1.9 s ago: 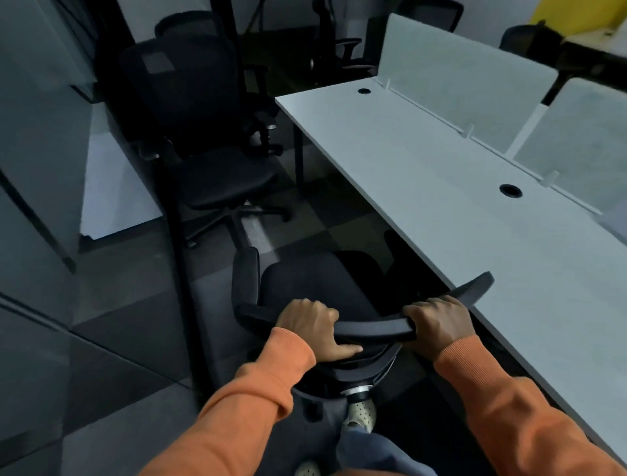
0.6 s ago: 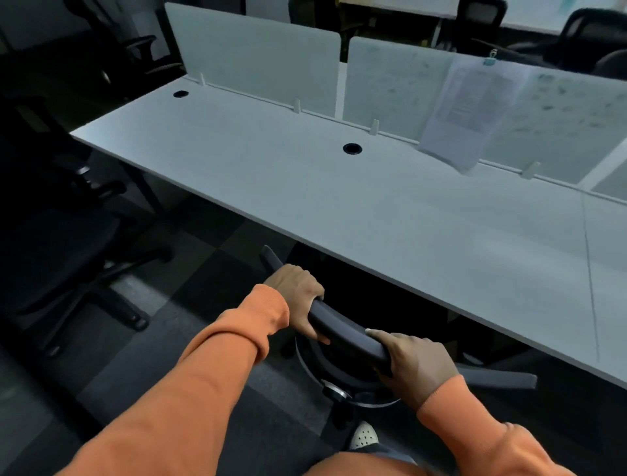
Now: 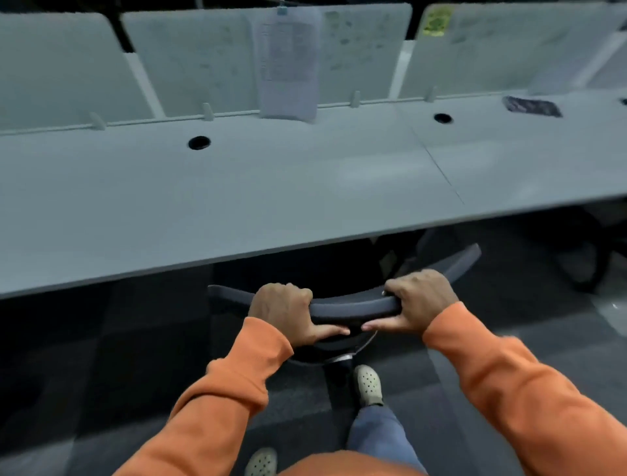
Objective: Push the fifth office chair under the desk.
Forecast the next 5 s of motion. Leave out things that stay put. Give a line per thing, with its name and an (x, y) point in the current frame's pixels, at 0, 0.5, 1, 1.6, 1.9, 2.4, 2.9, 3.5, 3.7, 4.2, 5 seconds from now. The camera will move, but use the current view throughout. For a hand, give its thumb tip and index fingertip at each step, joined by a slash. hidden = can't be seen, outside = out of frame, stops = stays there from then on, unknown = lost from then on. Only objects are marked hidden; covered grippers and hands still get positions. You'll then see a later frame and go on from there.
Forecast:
black mesh office chair: (333, 309) (310, 344) (378, 403) (460, 418) (524, 416) outside outside outside outside outside outside
left hand: (351, 329)/(301, 314) (306, 389)/(271, 345) (366, 469)/(338, 395) (466, 475)/(435, 391) (542, 442)/(499, 365) outside/(600, 340) outside outside outside outside outside
right hand: (360, 321)/(396, 304) (326, 389)/(379, 377) outside outside (561, 465)/(602, 473) outside outside outside outside outside outside

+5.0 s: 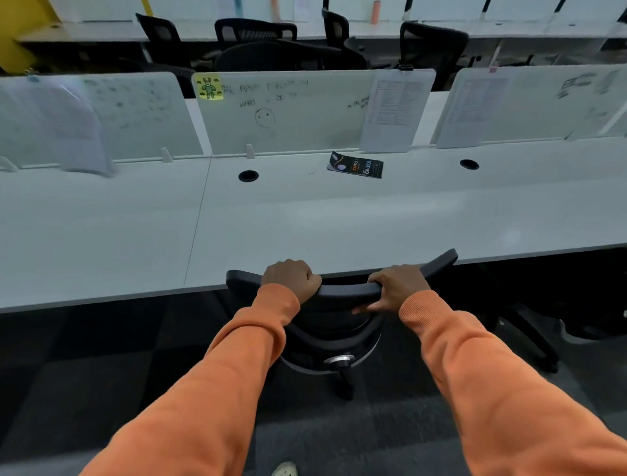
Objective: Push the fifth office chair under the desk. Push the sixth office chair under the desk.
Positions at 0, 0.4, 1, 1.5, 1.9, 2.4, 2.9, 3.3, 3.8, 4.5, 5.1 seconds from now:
black mesh office chair: (333, 319) (384, 327) (417, 311) (392, 327) (392, 327) hidden hidden hidden hidden hidden hidden
left hand: (309, 276)/(300, 288) (351, 288)/(340, 297) (368, 264)/(364, 273) (281, 291)/(271, 289) (42, 418)/(44, 412) outside outside outside outside outside outside
right hand: (354, 313)/(375, 293) (397, 325)/(414, 300) (426, 281)/(426, 276) (300, 279)/(291, 264) (83, 398)/(66, 376) outside outside outside outside outside outside

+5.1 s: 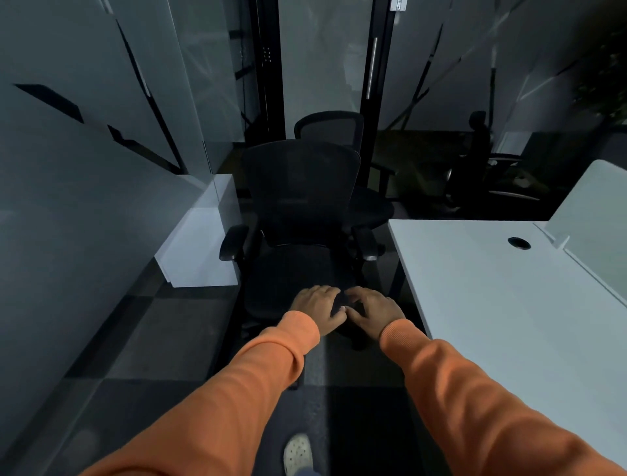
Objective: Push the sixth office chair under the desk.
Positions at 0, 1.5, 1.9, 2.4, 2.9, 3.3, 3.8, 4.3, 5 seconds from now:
black mesh office chair: (299, 240) (299, 240) (288, 235) (300, 227) (325, 227) (322, 236) (300, 250) (319, 281) (320, 310)
left hand: (342, 303)/(336, 284) (347, 180)/(342, 174) (345, 191)/(340, 185) (346, 189)/(342, 183) (361, 207)/(358, 203) (367, 201)/(358, 195) (344, 212)/(333, 212) (345, 241)/(318, 239) (337, 285)/(313, 277)
right hand: (343, 305)/(345, 290) (357, 167)/(357, 161) (355, 163)/(356, 161) (371, 164)/(373, 170) (375, 204)/(383, 199) (332, 242)/(342, 233) (361, 214)/(353, 197) (359, 239)/(358, 228) (355, 280)/(361, 269)

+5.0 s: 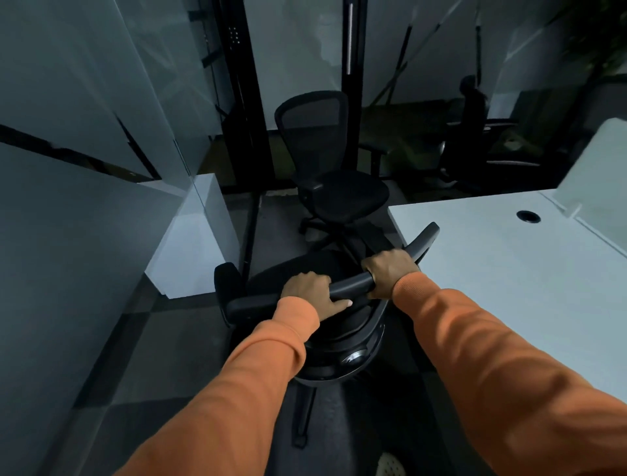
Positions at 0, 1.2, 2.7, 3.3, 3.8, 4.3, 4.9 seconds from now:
black mesh office chair: (328, 314) outside outside outside hidden outside outside
left hand: (350, 302)/(321, 296) outside outside outside unknown
right hand: (369, 291)/(373, 278) outside outside unknown

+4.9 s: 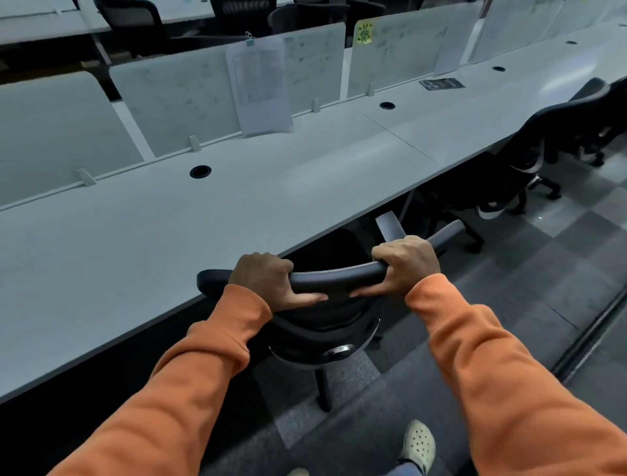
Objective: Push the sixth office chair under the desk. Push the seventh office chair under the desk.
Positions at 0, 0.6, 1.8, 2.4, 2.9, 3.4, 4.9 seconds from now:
black mesh office chair: (328, 304) (403, 261) (439, 216) (420, 211) hidden hidden hidden
left hand: (326, 291)/(276, 284) (402, 247)/(360, 251) (393, 188)/(390, 209) (310, 305)/(290, 304) outside outside unknown
right hand: (350, 286)/(388, 267) (410, 239)/(433, 214) (424, 172)/(428, 182) (316, 293)/(293, 284) outside outside unknown

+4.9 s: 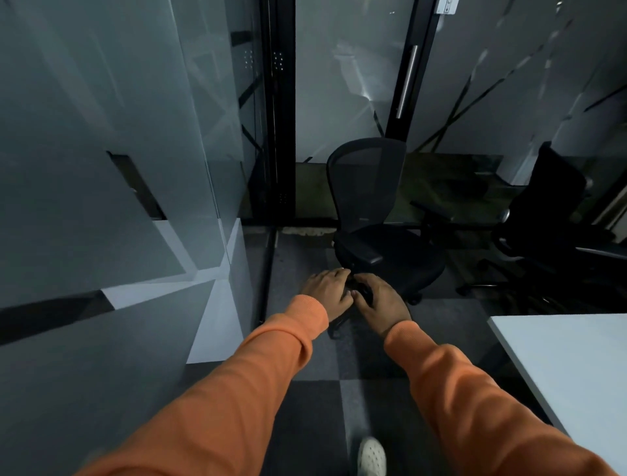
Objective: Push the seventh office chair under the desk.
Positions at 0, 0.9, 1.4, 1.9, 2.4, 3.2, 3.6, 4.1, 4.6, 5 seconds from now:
black mesh office chair: (380, 228) (380, 228) (376, 222) (383, 227) (371, 231) (361, 250) (362, 261) (362, 286) (358, 299) (359, 324)
left hand: (351, 288)/(347, 264) (357, 199)/(355, 186) (333, 170)/(329, 161) (334, 164)/(329, 159) (341, 183)/(332, 174) (327, 191)/(339, 181) (340, 213)/(345, 203) (356, 242)/(355, 228) (359, 270)/(340, 259) (382, 314)/(350, 299)
right hand: (353, 291)/(355, 275) (360, 205)/(359, 198) (340, 187)/(339, 185) (339, 172)/(340, 173) (327, 165)/(338, 168) (365, 214)/(360, 206) (373, 225)/(373, 217) (382, 247)/(380, 241) (362, 270)/(382, 266) (387, 314)/(412, 305)

